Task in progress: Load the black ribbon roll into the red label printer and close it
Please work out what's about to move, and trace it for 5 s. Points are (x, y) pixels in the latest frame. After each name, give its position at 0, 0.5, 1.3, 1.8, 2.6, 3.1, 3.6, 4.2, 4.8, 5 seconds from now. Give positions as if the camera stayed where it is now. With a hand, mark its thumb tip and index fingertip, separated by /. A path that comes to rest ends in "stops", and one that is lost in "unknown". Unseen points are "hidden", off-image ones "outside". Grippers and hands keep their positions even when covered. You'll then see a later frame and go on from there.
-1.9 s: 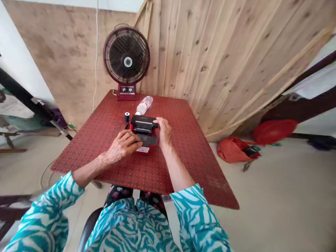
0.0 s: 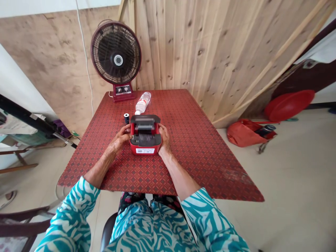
black ribbon roll with white core: hidden (144, 133) (143, 131) (122, 113) (119, 124) stops
black ribbon roll with white core: (127, 118) (127, 118) (127, 118) (127, 118) (127, 118) (122, 115) (114, 125) (130, 126) (131, 133) (132, 134)
left hand: (132, 137)/(133, 125) (132, 136)/(132, 125) (144, 135)/(148, 132) (124, 120)/(125, 108) (123, 119)/(123, 114) (122, 118)/(121, 114) (117, 121)/(118, 119) (130, 122)/(135, 117) (131, 137)/(132, 130) (132, 138)/(132, 132)

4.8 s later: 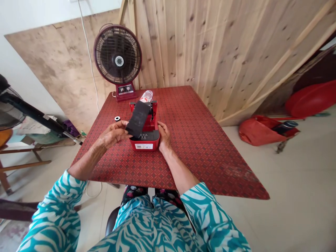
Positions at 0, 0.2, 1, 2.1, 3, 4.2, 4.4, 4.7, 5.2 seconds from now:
black ribbon roll with white core: (130, 129) (130, 130) (125, 132) (139, 121) (142, 124) (141, 131) (141, 132) (142, 132) hidden
left hand: (129, 132)/(131, 126) (130, 133)/(131, 128) (132, 130)/(130, 129) (138, 126)/(141, 124) (137, 128)/(142, 125) (127, 114)/(129, 108) (130, 109)/(130, 102) (127, 107)/(128, 103) (134, 127)/(130, 114)
right hand: (158, 125)/(156, 123) (158, 125)/(157, 122) (158, 125)/(156, 123) (158, 125)/(156, 122) (158, 125)/(156, 122) (147, 138)/(145, 139) (147, 142)/(144, 141) (148, 144)/(144, 142) (153, 139)/(149, 135)

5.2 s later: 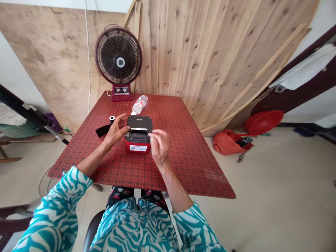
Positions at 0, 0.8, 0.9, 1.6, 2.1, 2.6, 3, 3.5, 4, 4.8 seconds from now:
black ribbon roll with white core: hidden hidden hidden hidden (140, 125) (140, 126) (140, 125) (140, 117) (117, 114) (120, 116)
left hand: (130, 128)/(127, 115) (129, 129)/(130, 121) (128, 133)/(130, 122) (128, 134)/(129, 122) (130, 129)/(129, 126) (139, 130)/(142, 128) (137, 128)/(141, 126) (134, 121)/(136, 115) (117, 117)/(117, 114) (115, 124)/(114, 119)
right hand: (150, 141)/(146, 137) (151, 129)/(153, 122) (154, 129)/(153, 124) (157, 129)/(153, 126) (156, 129)/(152, 126) (155, 129)/(152, 126) stops

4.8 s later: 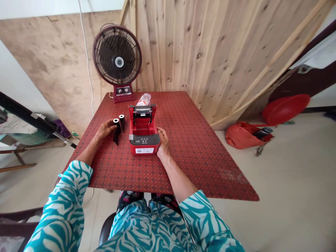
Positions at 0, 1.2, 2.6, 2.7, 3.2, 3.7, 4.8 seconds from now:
black ribbon roll with white core: (117, 125) (145, 129) (143, 133) (143, 135) hidden hidden hidden
left hand: (118, 127)/(117, 122) (143, 132)/(144, 128) unknown
right hand: (158, 130)/(156, 128) (158, 130)/(154, 127) (147, 139)/(143, 139) (147, 142)/(144, 142) (148, 150)/(143, 147) (155, 125)/(154, 121) (161, 129)/(157, 125)

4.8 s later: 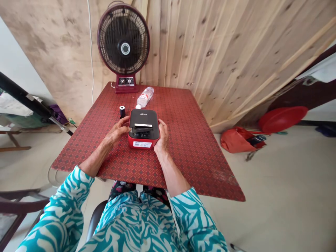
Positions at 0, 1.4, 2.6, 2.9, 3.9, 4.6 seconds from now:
black ribbon roll with white core: hidden (144, 123) (114, 114) stops
black ribbon roll with white core: (122, 111) (122, 111) (122, 111) (123, 109) (144, 122) (144, 127)
left hand: (131, 129)/(133, 117) (142, 126)/(147, 125) (116, 108)/(116, 102) (121, 111)/(122, 109) (143, 125)/(145, 123) (139, 126)/(140, 128)
right hand: (161, 124)/(157, 120) (161, 124)/(157, 120) (159, 124)/(157, 122) (159, 124)/(157, 121) (161, 123)/(157, 120) (146, 128)/(145, 130)

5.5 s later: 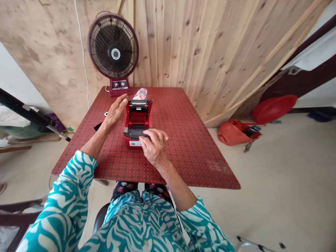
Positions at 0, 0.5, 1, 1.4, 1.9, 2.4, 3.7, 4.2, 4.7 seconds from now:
black ribbon roll with white core: (138, 129) hidden hidden hidden hidden hidden (138, 123) stops
left hand: (127, 99)/(128, 95) (128, 123)/(127, 111) (128, 123)/(125, 113) (128, 123)/(127, 115) (126, 129)/(127, 119) (126, 130)/(127, 118) (139, 120)/(142, 120) (137, 124)/(141, 122) (136, 119)/(140, 119)
right hand: (142, 140)/(138, 140) (142, 141)/(139, 140) (149, 122)/(150, 114) (150, 125)/(150, 115) (156, 121)/(152, 117) (157, 122)/(154, 118) (156, 123)/(151, 120) stops

